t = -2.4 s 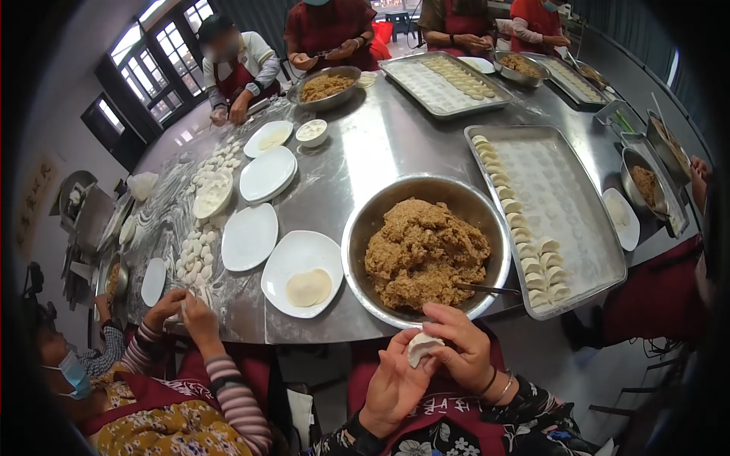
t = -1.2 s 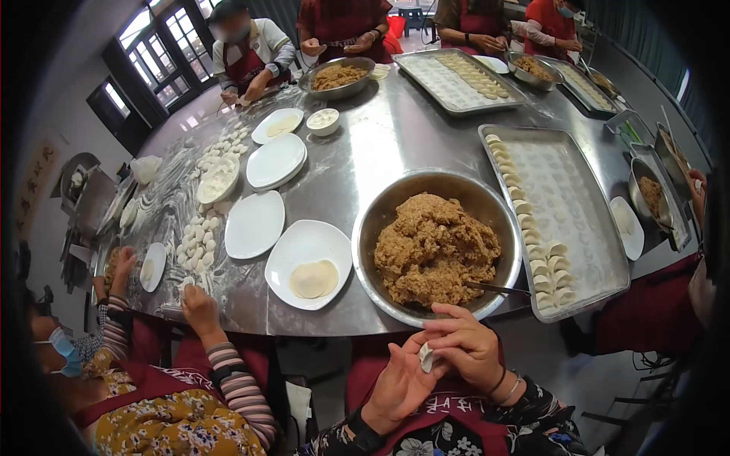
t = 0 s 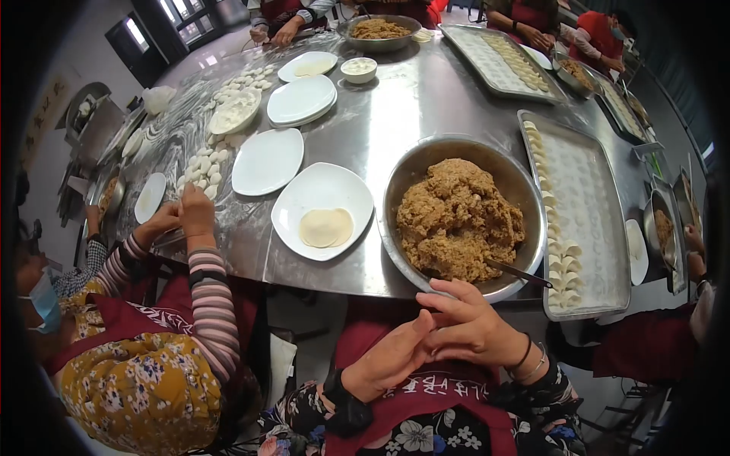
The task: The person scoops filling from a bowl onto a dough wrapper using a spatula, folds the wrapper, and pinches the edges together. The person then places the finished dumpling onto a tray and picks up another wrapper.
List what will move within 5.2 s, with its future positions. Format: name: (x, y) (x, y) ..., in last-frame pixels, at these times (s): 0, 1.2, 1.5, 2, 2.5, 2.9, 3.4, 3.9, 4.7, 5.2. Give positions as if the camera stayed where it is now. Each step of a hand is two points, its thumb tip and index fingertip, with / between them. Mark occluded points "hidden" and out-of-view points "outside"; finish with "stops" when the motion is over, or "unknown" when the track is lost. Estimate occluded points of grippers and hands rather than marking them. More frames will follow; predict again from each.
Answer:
folded white dumpling: hidden (459, 332) (486, 325) (613, 243) (571, 234) stops
round dough wrapper: (324, 228) (324, 228) (324, 228) (324, 228) (324, 228) (324, 228) (324, 228) (324, 228) (318, 229) (293, 221)
left hand: (422, 310)/(463, 316) (426, 304)/(472, 302) (460, 292)/(491, 288) (375, 281)/(416, 262) (338, 269)/(367, 257) (272, 246)/(292, 238) (277, 198)/(279, 194) (324, 216)/(323, 212) (313, 213)/(312, 212) (291, 216)/(290, 213)
right hand: (437, 355)/(438, 346) (461, 340)/(461, 309) (487, 334)/(490, 304) (607, 249)/(611, 236) (572, 234)/(571, 228) (572, 233)/(571, 227) (571, 237)/(569, 230) (575, 238)/(577, 227) (566, 293)/(571, 276) (536, 293)/(539, 270)

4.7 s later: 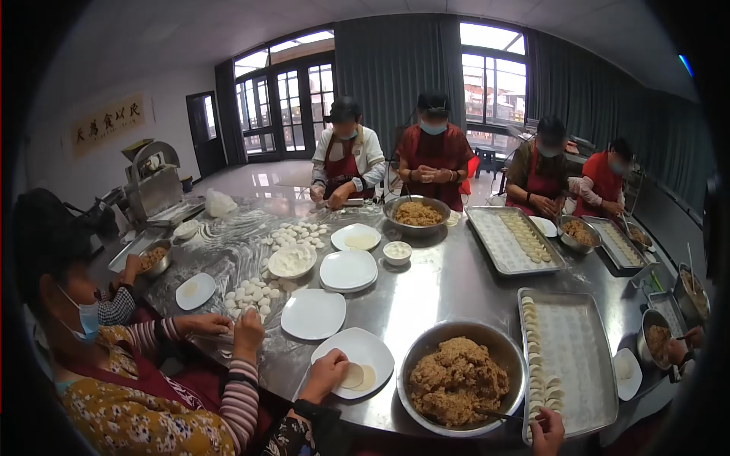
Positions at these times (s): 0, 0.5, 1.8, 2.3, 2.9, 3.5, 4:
flat metal spatula: (504, 417) (497, 415) (493, 401) (492, 398) (496, 400) (439, 420) (448, 415)
round dough wrapper: (350, 375) (334, 366) (359, 402) (359, 404) (385, 406) (437, 402) (417, 399)
left hand: (349, 363)/(347, 362) (333, 362)/(332, 359) (339, 398)/(352, 390) (338, 401)/(353, 393) (355, 402)/(378, 394) (399, 396)/(433, 388) (382, 396)/(412, 385)
right hand: (536, 422)/(542, 410) (510, 425)/(513, 409) (500, 404)/(501, 394) (502, 401)/(498, 395) (514, 404)/(507, 398) (455, 454)/(449, 444) (481, 431)/(478, 422)

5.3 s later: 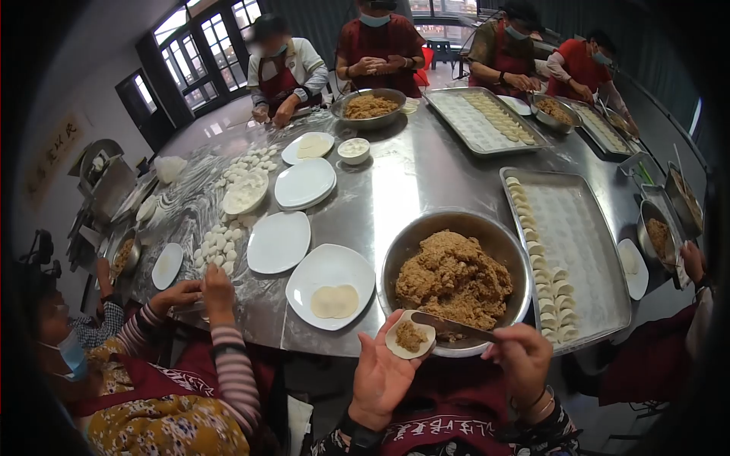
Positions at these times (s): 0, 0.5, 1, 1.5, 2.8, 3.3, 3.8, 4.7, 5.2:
flat metal spatula: (454, 327) (462, 337) (469, 338) (493, 325) (513, 311) stops
round dough wrapper: (411, 335) (421, 344) (417, 344) (396, 337) (441, 360) (443, 359) (445, 367) (439, 358) (440, 356)
left hand: (359, 333)/(403, 313) (392, 335)/(416, 324) (387, 335)/(411, 323) (355, 333)/(386, 313) (409, 351)/(441, 339) (434, 366)/(443, 341) (453, 374)/(451, 349) (441, 368)/(437, 342) (442, 369)/(436, 341)
right hand: (501, 344)/(496, 333) (506, 324)/(497, 323) (510, 326)/(501, 327) (538, 320)/(528, 315) (457, 382)/(453, 378) (453, 378)/(458, 371) (455, 365)/(462, 358) stops

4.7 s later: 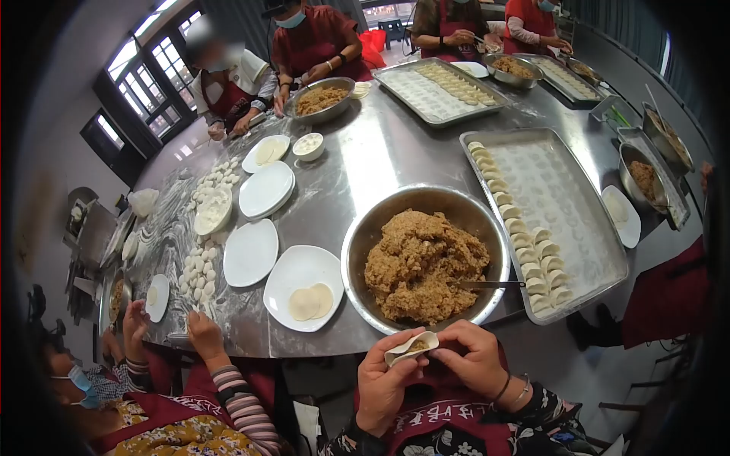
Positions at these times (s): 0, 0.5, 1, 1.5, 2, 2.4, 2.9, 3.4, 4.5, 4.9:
flat metal spatula: (492, 285) (492, 285) (492, 285) (492, 285) (492, 285) (492, 285) (492, 285) (473, 289) (442, 352) (455, 355)
round dough wrapper: (412, 348) (413, 346) (396, 351) (411, 362) (423, 368) (421, 361) (417, 361) (396, 360) (404, 360) (402, 359)
left hand: (414, 359)/(406, 331) (417, 359)/(407, 330) (406, 366)/(390, 332) (417, 375)/(397, 327) (430, 388)/(420, 335) (430, 378)/(416, 331) (421, 373)/(404, 332) (405, 377)/(385, 335) (411, 378)/(402, 337) (409, 378)/(399, 337)
right hand: (436, 352)/(437, 338) (432, 352)/(437, 341) (488, 320)/(494, 307) (441, 346)/(437, 332) (431, 350)/(431, 344) (439, 371)/(440, 362) (487, 345)/(495, 337) (482, 293)/(480, 282) (489, 336)/(481, 336) (505, 339)/(496, 337)

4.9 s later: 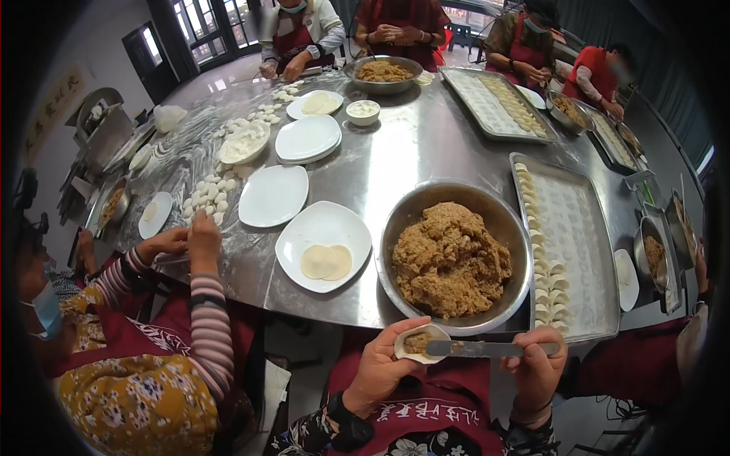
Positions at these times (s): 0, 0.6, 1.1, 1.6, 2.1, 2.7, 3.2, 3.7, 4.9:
flat metal spatula: (481, 349) (525, 299) (517, 302) stops
round dough wrapper: (422, 343) (389, 334) (403, 329) (433, 334) (436, 337) (433, 342) (434, 343) (434, 347) (440, 347)
left hand: (424, 364)/(426, 320) (391, 350)/(384, 315) (405, 344)/(399, 309) (437, 348)/(431, 316) (439, 348)/(434, 321) (440, 350)/(437, 327) (440, 349)/(439, 324) (442, 358)/(445, 334) (442, 354)/(440, 324)
right hand: (532, 344)/(523, 341) (547, 310)/(544, 306) (554, 317)/(561, 309) (450, 347)/(460, 334) (451, 348)/(458, 344) (452, 348)/(459, 341) (456, 349)/(461, 344) (453, 350)/(459, 344) (456, 356)/(462, 346)

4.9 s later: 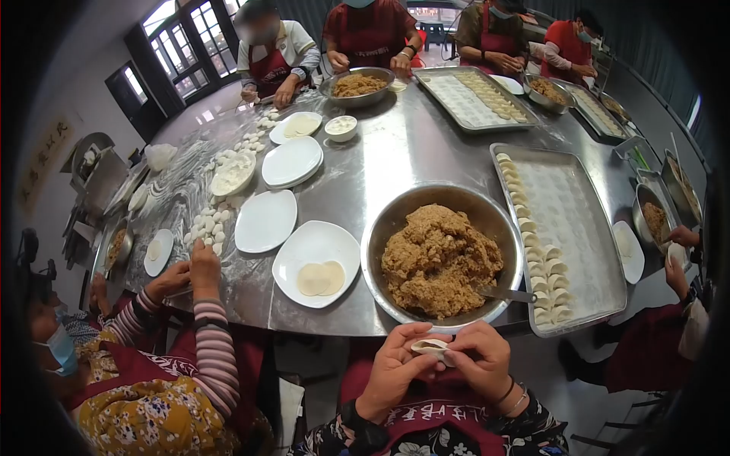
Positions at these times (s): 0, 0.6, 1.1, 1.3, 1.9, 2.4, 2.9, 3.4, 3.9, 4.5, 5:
left hand: (432, 354)/(429, 326) (439, 359)/(440, 327) (432, 349)/(434, 322) (433, 355)/(436, 332) (430, 350)/(429, 324) (436, 357)/(441, 332) (431, 352)/(432, 324) (434, 353)/(432, 321) (434, 356)/(436, 324) (440, 361)/(443, 340) (439, 356)/(433, 333)
right hand: (447, 355)/(451, 345) (446, 348)/(452, 339) (442, 348)/(447, 340) (438, 349)/(444, 342) (442, 344)/(445, 335) (443, 344)/(449, 336) (439, 345)/(445, 337) (439, 344)/(445, 337) (437, 351)/(442, 343) (434, 362)/(430, 345) (436, 353)/(431, 340)

